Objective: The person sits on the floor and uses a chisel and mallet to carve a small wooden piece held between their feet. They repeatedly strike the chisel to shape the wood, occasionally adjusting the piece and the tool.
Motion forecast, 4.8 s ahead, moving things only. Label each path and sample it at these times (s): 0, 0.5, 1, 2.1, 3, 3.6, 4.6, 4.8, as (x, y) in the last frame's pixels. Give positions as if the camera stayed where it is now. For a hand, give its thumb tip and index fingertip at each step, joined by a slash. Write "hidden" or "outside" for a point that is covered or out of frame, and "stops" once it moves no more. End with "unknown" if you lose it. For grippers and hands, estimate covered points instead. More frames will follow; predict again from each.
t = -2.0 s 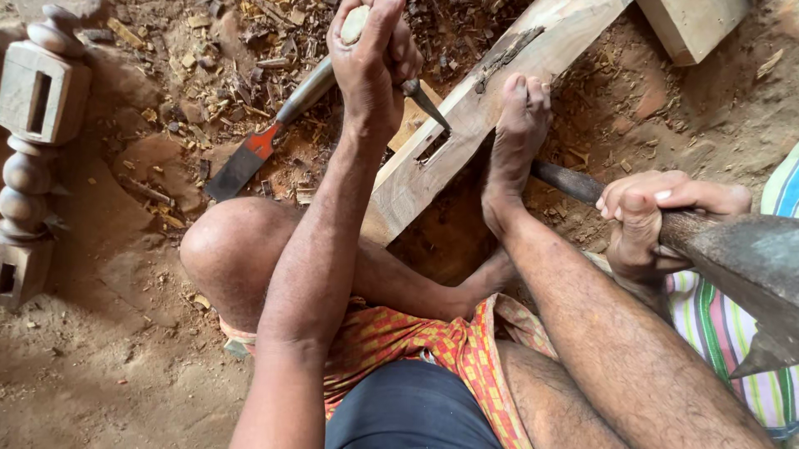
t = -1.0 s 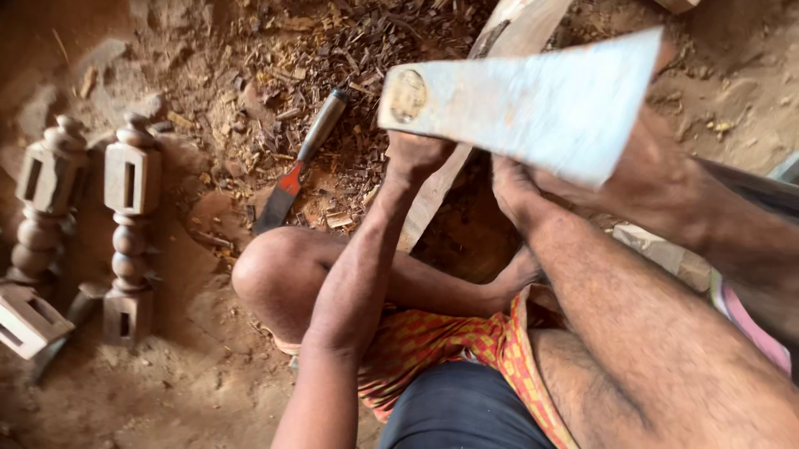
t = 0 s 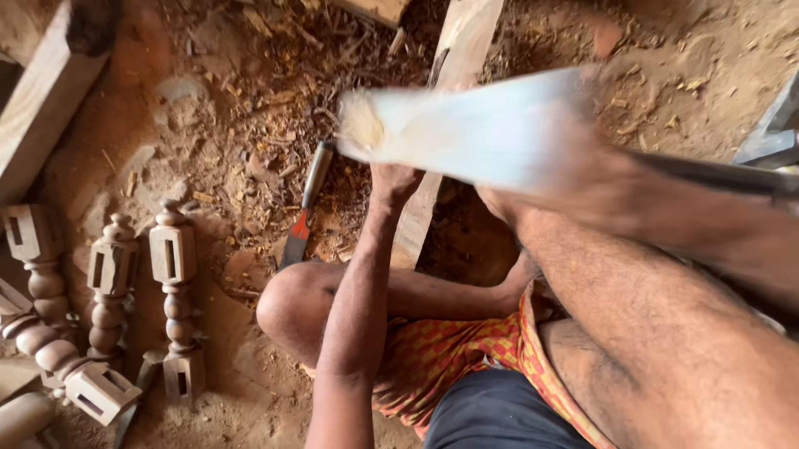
narrow chisel with wooden handle: hidden (394, 173) (401, 169) (364, 139) (379, 137) hidden hidden (387, 235)
steel adze with dark handle: (481, 131) (592, 149) (644, 211) (675, 149) (650, 155) (522, 159) (488, 179) (455, 175)
left hand: (430, 138)/(419, 129) (436, 152)/(414, 167) (415, 148)/(404, 173) (328, 104)/(334, 122) (378, 108)/(380, 121) (445, 140)/(431, 148) (427, 159)/(418, 163) (420, 214)/(411, 218)
right hand: (488, 145)/(497, 136) (458, 110)/(469, 107) (446, 120)/(448, 113) (465, 102)/(457, 84) (452, 100)/(456, 103) (418, 125)/(425, 121) (476, 145)/(482, 138) (466, 137)/(473, 128)

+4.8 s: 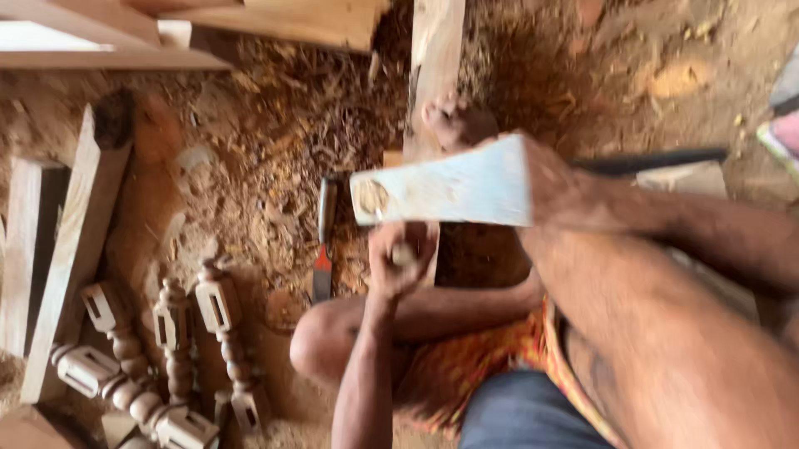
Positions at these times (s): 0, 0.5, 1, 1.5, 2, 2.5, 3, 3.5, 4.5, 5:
narrow chisel with wooden handle: (403, 253) (396, 216) (354, 193) (413, 140) (430, 134) (458, 133) (464, 145) (471, 146) (353, 214) (353, 214)
steel adze with dark handle: (456, 185) (627, 144) (630, 181) (681, 123) (674, 116) (489, 117) (503, 104) (543, 123) (667, 58) (772, 8)
left hand: (432, 227)/(424, 232) (410, 170)/(403, 187) (391, 176)/(379, 185) (461, 131)/(435, 110) (478, 129)/(458, 111) (490, 130)/(483, 102) (484, 136)/(489, 124) (502, 146)/(500, 130) (477, 176)/(427, 154) (452, 201)/(390, 175)
right hand: (458, 146)/(464, 135) (436, 124)/(443, 115) (473, 128)/(482, 117) (443, 122)/(451, 114) (441, 127)/(447, 118) (461, 133)/(472, 120) (499, 102)/(517, 88) (510, 66)/(531, 50) (579, 54)/(611, 30) outside

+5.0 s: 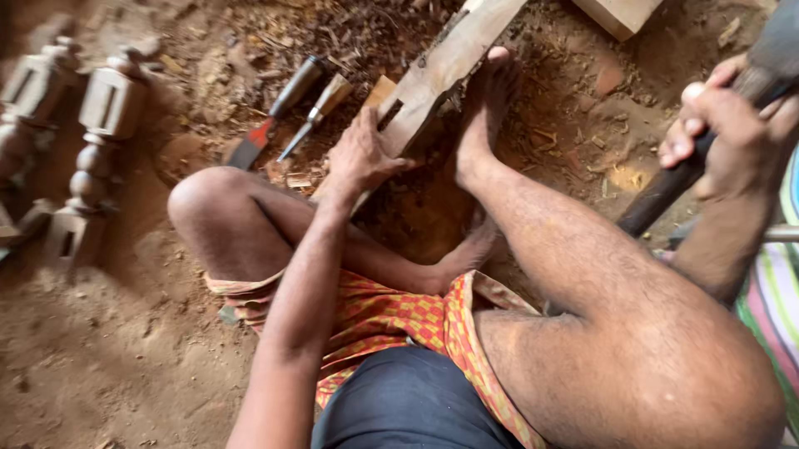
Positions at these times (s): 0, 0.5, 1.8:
steel adze with dark handle: (724, 125) (642, 133) (613, 168)
left hand: (407, 168)/(369, 111) (409, 174)/(384, 115) (280, 301)/(276, 280)
right hand: (689, 93)/(705, 91) (638, 169)/(649, 157) (433, 136)/(436, 131)

